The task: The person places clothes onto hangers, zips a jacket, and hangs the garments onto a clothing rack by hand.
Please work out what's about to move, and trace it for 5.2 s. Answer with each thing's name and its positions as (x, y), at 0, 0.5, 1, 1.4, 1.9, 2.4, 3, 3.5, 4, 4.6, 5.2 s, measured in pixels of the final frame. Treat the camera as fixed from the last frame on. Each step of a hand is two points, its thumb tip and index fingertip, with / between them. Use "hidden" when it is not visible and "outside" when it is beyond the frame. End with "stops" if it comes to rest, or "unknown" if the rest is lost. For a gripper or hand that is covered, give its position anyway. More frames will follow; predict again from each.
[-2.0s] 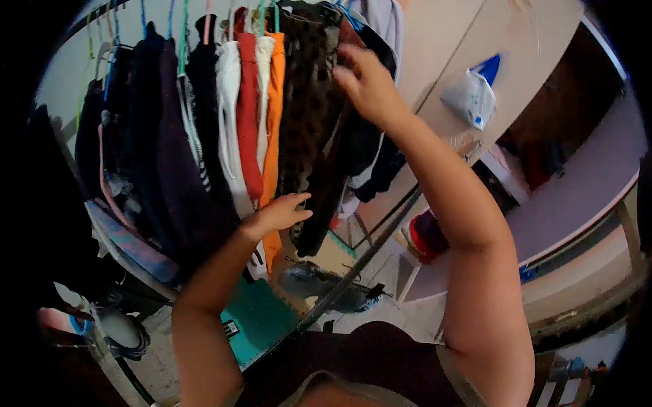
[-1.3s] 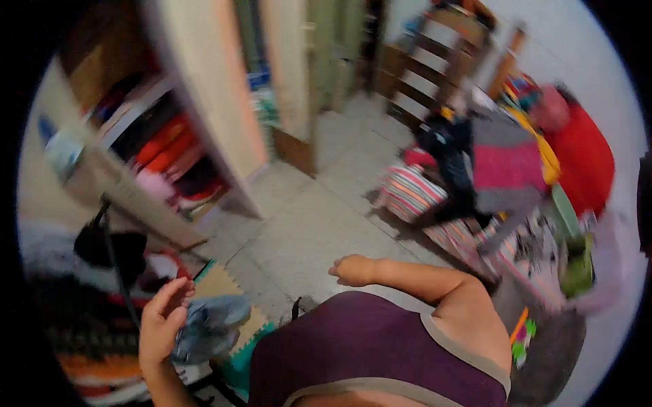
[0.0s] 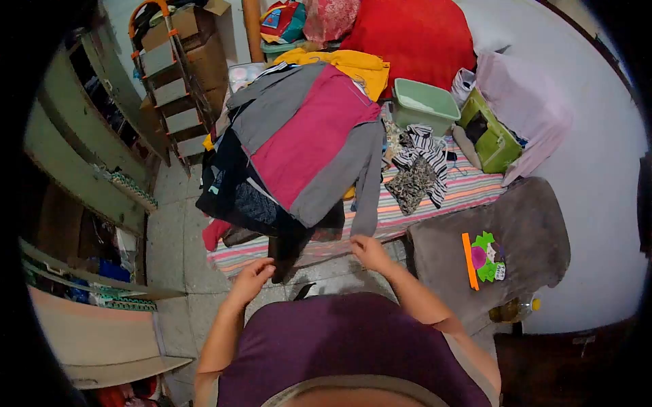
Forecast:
pink and gray jacket: (311, 140) (311, 140) (311, 140) (312, 139) (298, 141) (297, 171) (280, 170) (270, 168) (270, 159) (268, 159) (279, 138)
blue wire hanger: (357, 102) (357, 102) (357, 102) (350, 87) (335, 109) (323, 141) (323, 134) (331, 132) (363, 130) (389, 129) (427, 92)
left hand: (272, 271)/(272, 262) (308, 204)/(304, 201) (325, 198)/(314, 196) (315, 187)/(307, 183) (314, 152)/(308, 145) (275, 158)/(277, 155) (276, 129)/(271, 125) (253, 105)/(243, 101) (240, 92)/(235, 91) (253, 79)/(249, 77) (260, 56)/(259, 55)
right hand: (353, 247)/(353, 240) (376, 138)/(376, 139) (368, 110)/(370, 110) (357, 89)/(354, 93) (359, 114)/(358, 114) (364, 140)/(363, 137) (326, 143)/(322, 142) (342, 141)/(335, 144) (343, 163)/(341, 168) (395, 109)/(392, 106) (300, 102)/(293, 84)

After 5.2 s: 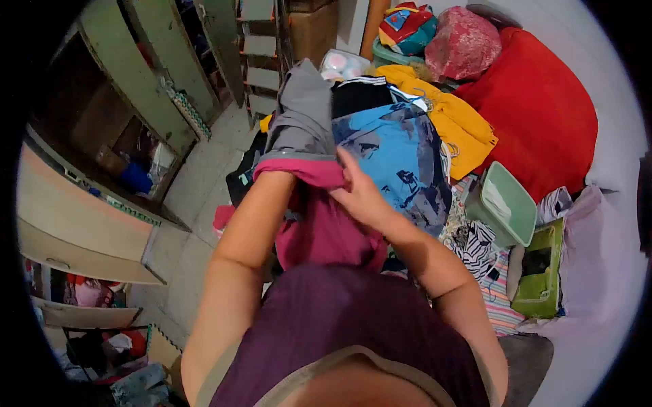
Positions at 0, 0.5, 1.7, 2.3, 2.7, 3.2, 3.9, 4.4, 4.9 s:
pink and gray jacket: (316, 183) (243, 238) (350, 176) (327, 178) (300, 161) (316, 161) (350, 176) (293, 184) (286, 230)
left hand: (306, 96)/(313, 87) (228, 34)/(244, 23) (131, 155)/(131, 148) (312, 118)/(318, 109) (290, 23)/(307, 17) (251, 14)/(258, 5) (359, 144)/(372, 147) (244, 151)/(257, 142) (297, 124)/(308, 116)
right hand: (331, 189)/(340, 152) (303, 349)/(299, 335) (430, 110)/(423, 109) (336, 105)/(342, 91) (338, 246)/(355, 254) (406, 155)/(385, 155) (377, 110)/(366, 110) (218, 246)/(215, 246) (297, 402)/(298, 391)

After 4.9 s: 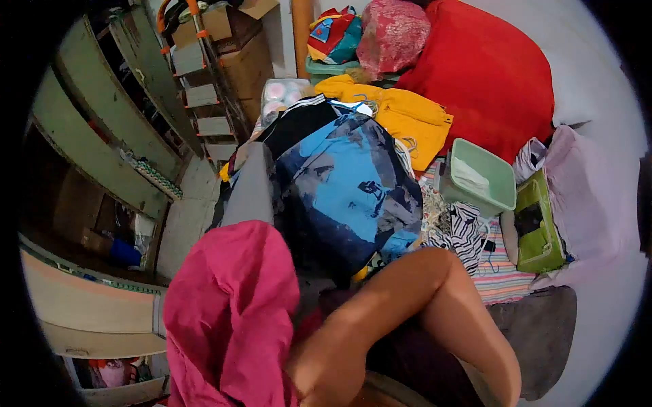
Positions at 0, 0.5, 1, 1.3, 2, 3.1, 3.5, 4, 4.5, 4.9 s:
pink and gray jacket: (239, 295) (268, 222) (302, 196) (267, 216) (261, 215) (289, 270) (322, 201) (351, 216) (346, 222) (349, 218)
left hand: (232, 186)/(242, 172) (302, 159)/(313, 150) (95, 301)/(95, 300) (241, 199)/(195, 160) (189, 162)/(197, 157) (126, 270)/(134, 255) (212, 94)/(219, 93) (277, 160)/(276, 160) (282, 189)/(273, 184) (296, 198)/(283, 186)
right hand: outside (278, 122)/(263, 128) (368, 94)/(351, 92) (200, 199)/(199, 184) (357, 145)/(348, 151) (402, 289)/(401, 269) (430, 95)/(422, 87) (480, 259)/(477, 260) (471, 277)/(473, 278) (478, 260)/(475, 260)

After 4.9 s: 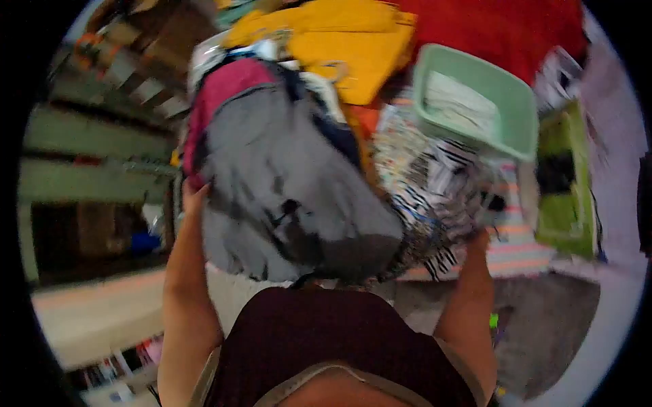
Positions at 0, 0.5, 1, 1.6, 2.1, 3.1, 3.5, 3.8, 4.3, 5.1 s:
pink and gray jacket: (280, 183) (280, 181) (258, 189) (241, 193) (199, 218) (228, 199) (202, 207) (185, 213) (162, 202) (263, 157)
blue wire hanger: (491, 214) (495, 213) (552, 183) (250, 183) (159, 221) (121, 208) (121, 208) (133, 193) (165, 140) (235, 82)
left hand: (206, 184)/(195, 174) (205, 175)/(197, 171) (181, 166)/(183, 163) (170, 178)/(171, 174) (178, 195)/(183, 187) (175, 182)/(178, 178) (180, 189)/(183, 185) (163, 204)/(165, 200) (118, 159)/(116, 149) (204, 218)/(210, 219)
right hand: (476, 223)/(474, 221) (492, 232)/(489, 233) (540, 207)/(530, 209) (287, 175)/(304, 166) (190, 182)/(197, 184) (299, 146)/(311, 153) (210, 169)/(222, 164) (172, 251)/(168, 240) (155, 102)/(164, 90) (365, 189)/(380, 170)

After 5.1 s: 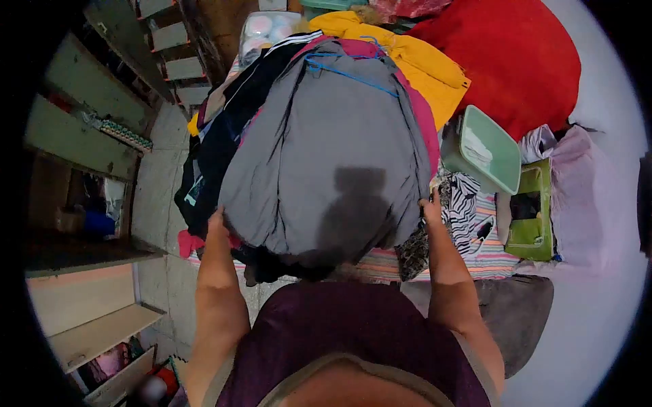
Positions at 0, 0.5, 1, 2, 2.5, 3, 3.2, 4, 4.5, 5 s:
pink and gray jacket: (331, 153) (327, 160) (327, 172) (324, 181) (319, 182) (316, 183) (314, 181) (311, 181) (308, 185) (313, 196)
left hand: (221, 205)/(223, 208) (196, 206)/(202, 200) (318, 255)/(318, 245) (296, 264)/(294, 264) (298, 257)/(297, 260) (247, 261)/(246, 260) (267, 261)/(266, 264) (281, 254)/(283, 260) (273, 252)/(276, 253) (277, 254)/(284, 257)
right hand: (422, 200)/(432, 188) (430, 207)/(434, 216) (349, 205)/(343, 197) (322, 231)/(317, 226) (317, 234)/(308, 225) (316, 233)/(311, 230) (314, 241)/(310, 236) (310, 232)/(303, 229) (306, 237)/(294, 236) (319, 248)/(306, 248)

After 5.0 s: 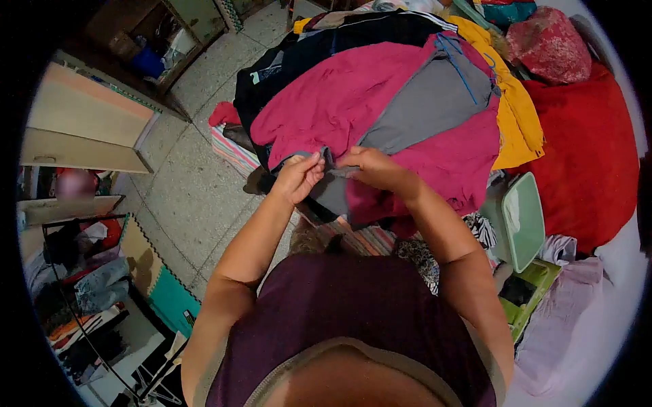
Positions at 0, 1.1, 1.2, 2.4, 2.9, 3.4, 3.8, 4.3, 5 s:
pink and gray jacket: (382, 127) (387, 139) (387, 140) (385, 138) (385, 138) (388, 137) (392, 136) (395, 139) (387, 146)
left hand: (315, 154)/(318, 160) (333, 170)/(337, 177) (332, 170)/(335, 177) (347, 189)/(348, 181) (348, 190)/(346, 182) (348, 192)/(349, 178) (356, 201)/(357, 185) (357, 194)/(357, 188) (342, 194)/(344, 190)
right hand: (353, 175)/(342, 168) (357, 183)/(357, 185) (357, 182)/(357, 185) (356, 189)/(356, 193) (364, 187)/(357, 186) (361, 193)/(351, 179) (368, 192)/(354, 181) (377, 192)/(374, 192) (366, 202)/(365, 203)

